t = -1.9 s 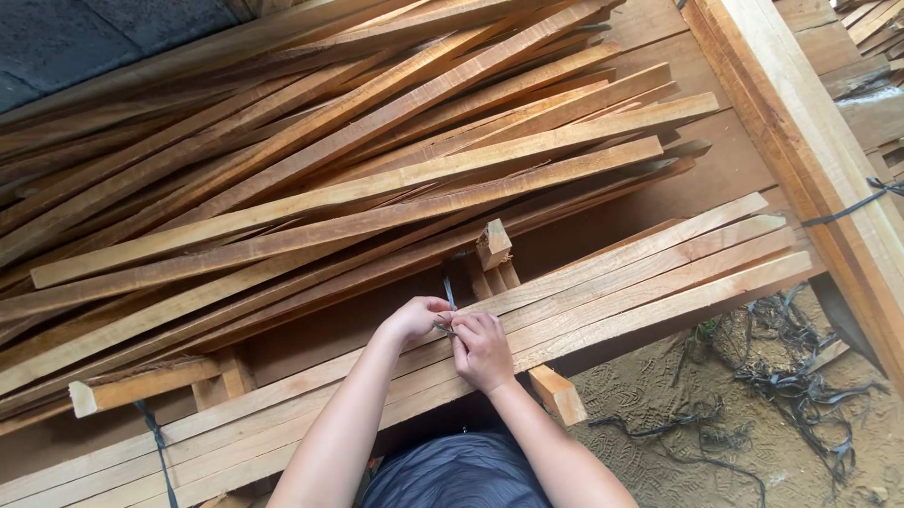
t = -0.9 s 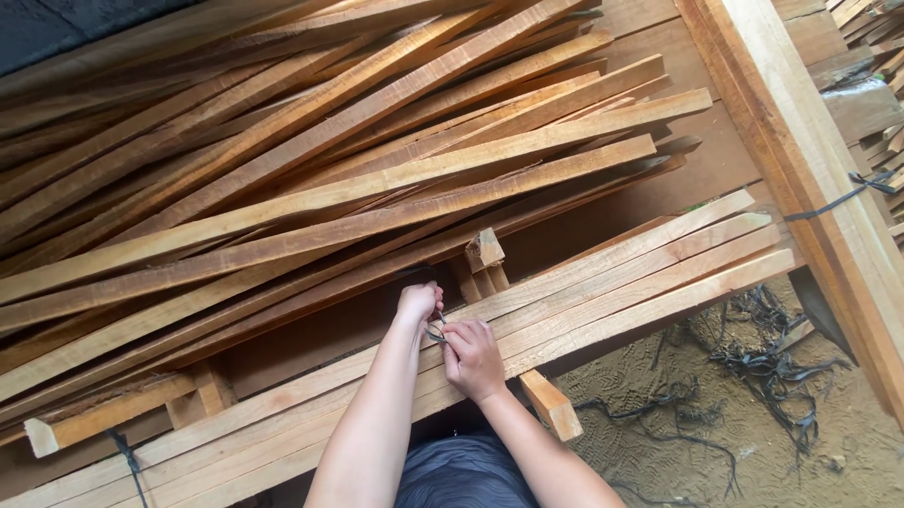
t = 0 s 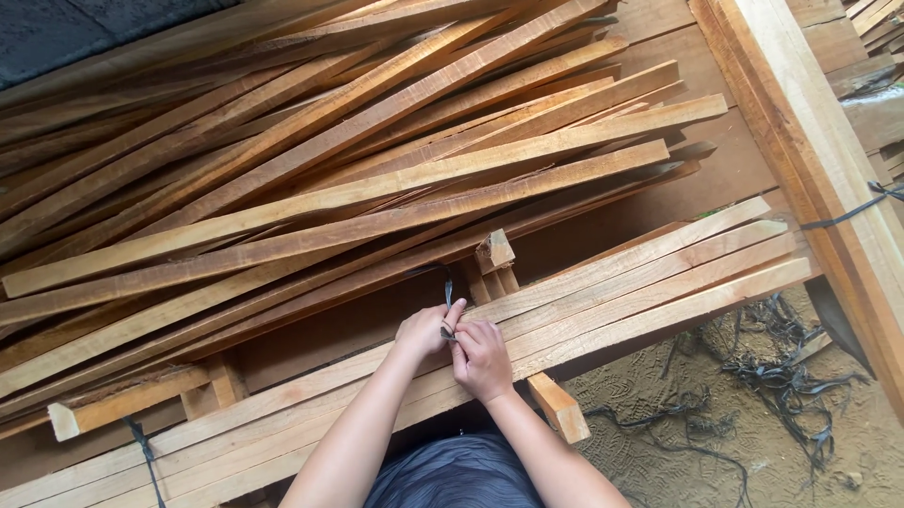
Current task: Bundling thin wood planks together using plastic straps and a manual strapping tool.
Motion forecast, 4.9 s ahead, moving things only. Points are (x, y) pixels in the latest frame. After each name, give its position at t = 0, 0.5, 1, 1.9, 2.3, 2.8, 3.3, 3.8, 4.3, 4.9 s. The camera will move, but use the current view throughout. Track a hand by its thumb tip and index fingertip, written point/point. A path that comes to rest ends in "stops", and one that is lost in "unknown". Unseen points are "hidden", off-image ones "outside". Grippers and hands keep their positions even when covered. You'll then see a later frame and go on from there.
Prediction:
black plastic strap: (448, 325) (448, 324) (452, 323) (450, 320) (450, 299) (446, 299) (452, 303) (456, 303) (463, 304) (460, 312)
left hand: (462, 303)/(453, 327) (451, 298)/(441, 319) (450, 297)/(461, 304) (439, 287)/(449, 297) (433, 300)/(442, 303) (441, 296)/(460, 302) (432, 318)/(442, 313) (450, 326)/(457, 314) stops
right hand: (451, 337)/(452, 341) (454, 341)/(451, 337) (452, 337)/(453, 344) (457, 335)/(451, 344) (456, 311)/(464, 309) (450, 313)/(446, 321) (457, 317)/(452, 316) (462, 312)/(459, 313) (459, 320)/(452, 309) (458, 324)/(456, 336)

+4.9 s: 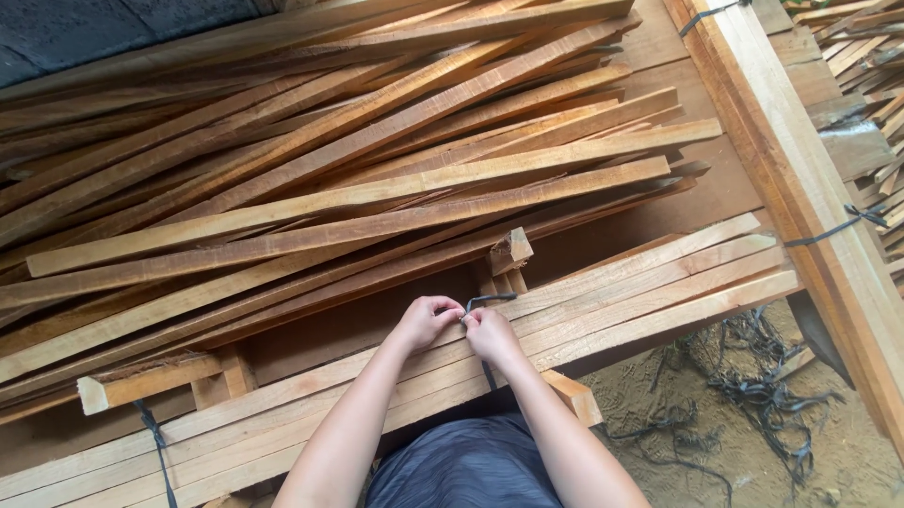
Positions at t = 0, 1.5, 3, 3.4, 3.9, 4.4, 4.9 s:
left hand: (459, 315)/(463, 314) (460, 275)/(454, 293) (472, 302)/(468, 310) (469, 294)/(468, 303) (457, 290)/(463, 297) (466, 280)/(468, 289) (461, 305)/(460, 303)
right hand: (467, 320)/(465, 331) (466, 331)/(476, 346) (467, 339)/(472, 333) (461, 331)/(466, 340) (462, 315)/(465, 331) (462, 327)/(473, 340) (466, 291)/(464, 294)

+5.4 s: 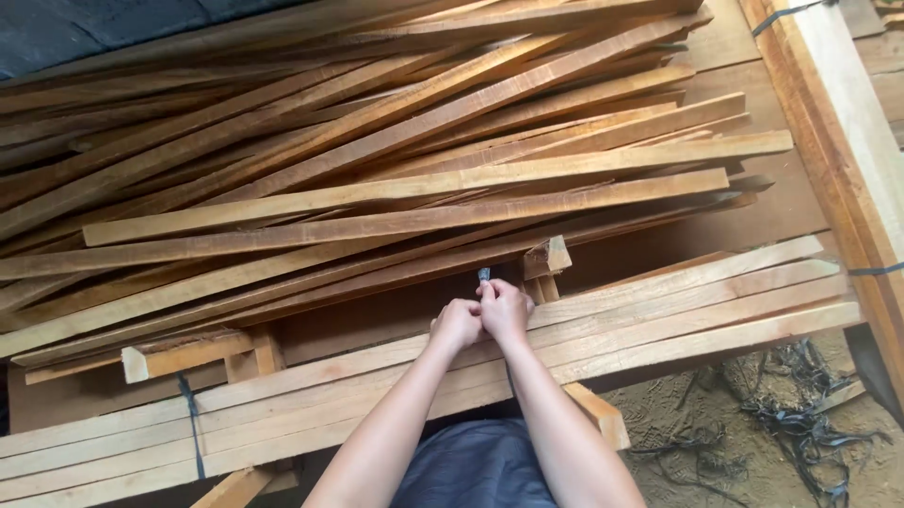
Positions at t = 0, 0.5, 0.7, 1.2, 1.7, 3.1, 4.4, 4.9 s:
bundle of thin wood planks: (395, 384) (395, 384) (395, 384) (395, 384) (362, 398) (373, 392) (352, 365) (349, 338)
black plastic strap: (483, 289) (500, 315) (500, 315) (500, 315) (500, 315) (506, 317) (509, 310) (505, 292)
left hand: (485, 317)/(488, 318) (407, 384)/(384, 350) (407, 380)/(384, 348) (400, 368)/(378, 339) (352, 354)/(342, 344) (319, 447)/(344, 453) (272, 381)/(298, 381) (280, 371)/(335, 354)
right hand: (485, 285)/(479, 292) (474, 365)/(483, 328) (475, 368)/(483, 327) (479, 369)/(483, 328) (394, 350)/(413, 328) (523, 387)/(510, 399) (482, 361)/(500, 352) (415, 349)/(408, 293)

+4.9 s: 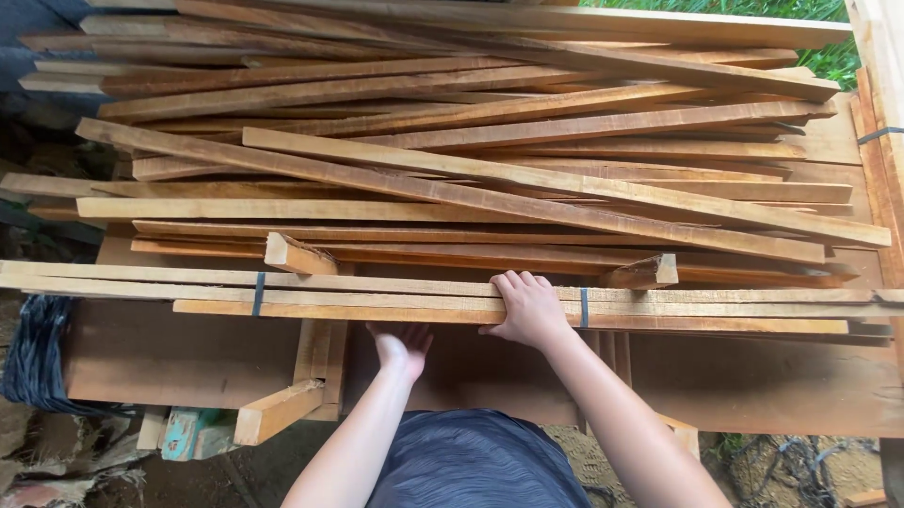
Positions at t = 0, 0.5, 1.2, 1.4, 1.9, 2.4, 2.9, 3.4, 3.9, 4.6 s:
bundle of thin wood planks: (438, 303) (439, 316) (414, 373) (420, 372) (444, 372) (463, 375) (461, 373) (467, 374) (464, 368) (390, 381)
black plastic strap: (583, 306) (581, 317) (556, 377) (562, 377) (549, 334) (555, 385) (552, 381) (558, 384) (551, 383) (549, 400)
left hand: (357, 319)/(400, 323) (395, 320)/(424, 323) (378, 405)/(397, 395) (422, 394)/(445, 396) (651, 365)/(610, 365) (670, 370)/(623, 371) (640, 337)/(598, 348) (654, 352)/(604, 362) (634, 363)/(587, 363) (339, 415)/(360, 403)
right hand: (487, 334)/(494, 281) (489, 341)/(494, 296) (461, 405)/(473, 361) (487, 386)/(487, 363) (618, 393)/(595, 382) (645, 378)/(597, 360) (660, 383)/(603, 373) (656, 398)/(599, 376) (638, 384)/(594, 373) (371, 382)/(393, 348)

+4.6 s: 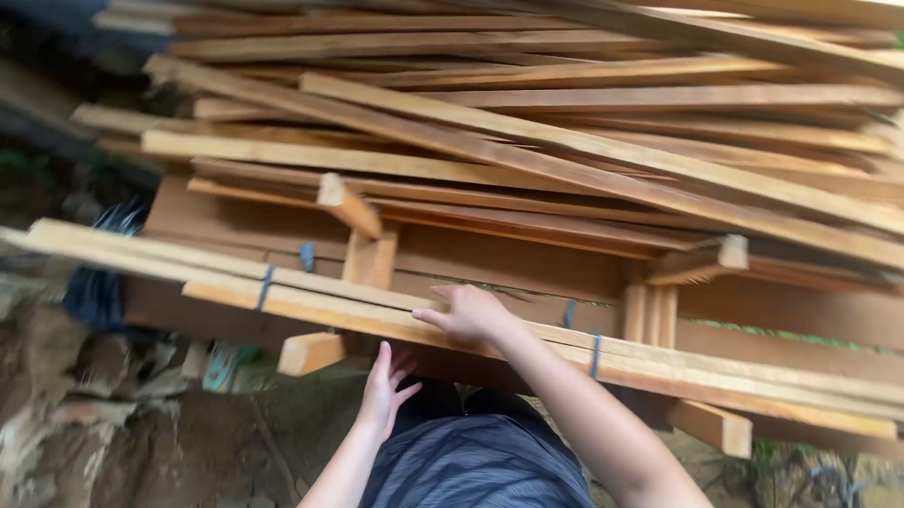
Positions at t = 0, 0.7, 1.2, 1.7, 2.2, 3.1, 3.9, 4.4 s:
bundle of thin wood planks: (431, 325) (409, 336) (406, 335) (442, 331) (460, 293) (468, 300) stops
black plastic strap: (595, 356) (583, 352) (573, 349) (592, 334) (577, 336) (582, 346) (574, 319) (573, 308)
left hand: (382, 347)/(399, 343) (346, 310)/(393, 313) (354, 315)/(394, 319) (369, 344)/(421, 332) (419, 305)/(441, 309) (461, 313)/(461, 325) (512, 353)/(527, 287) (521, 347)/(524, 276)
right hand: (418, 317)/(438, 292) (383, 308)/(403, 315) (371, 309)/(392, 301) (512, 362)/(525, 307) (507, 307)/(534, 268) (534, 253)/(537, 252) (612, 330)/(590, 340) (583, 319)/(579, 352)

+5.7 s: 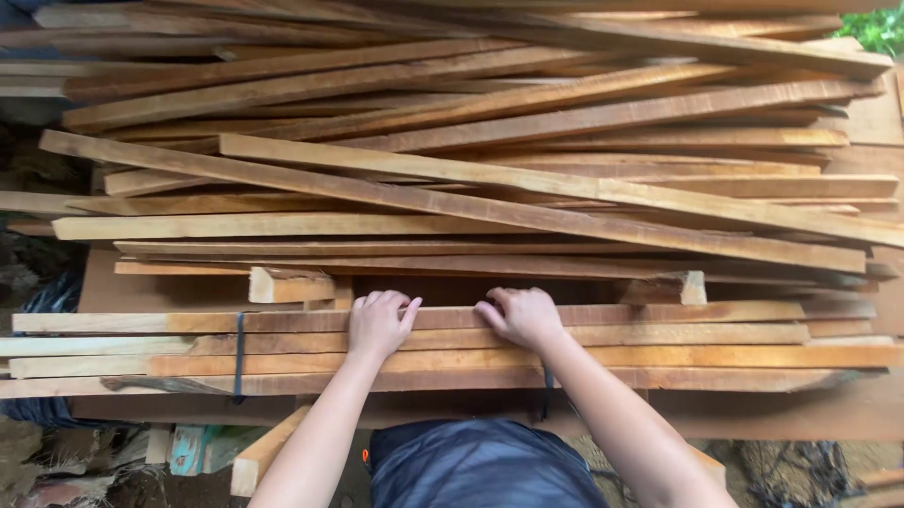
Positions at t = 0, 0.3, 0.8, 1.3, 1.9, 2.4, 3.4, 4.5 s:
bundle of thin wood planks: (417, 349) (408, 346) (407, 348) (405, 349) (413, 343) (415, 347) (420, 370) (427, 333)
black plastic strap: (547, 381) (553, 324) (550, 331) (550, 329) (551, 326) (550, 371) (556, 385) (593, 353)
left hand: (415, 303)/(408, 306) (399, 303)/(394, 310) (390, 303)/(375, 286) (395, 338)/(369, 305) (400, 370)/(415, 367) (422, 365)/(434, 363) (408, 392)/(425, 393) (433, 373)/(419, 361)
right hand: (483, 309)/(491, 298) (426, 325)/(454, 309) (431, 321)/(452, 301) (430, 330)/(451, 303) (421, 331)/(455, 297) (459, 331)/(496, 311) (459, 342)/(482, 337) (492, 371)/(496, 305)

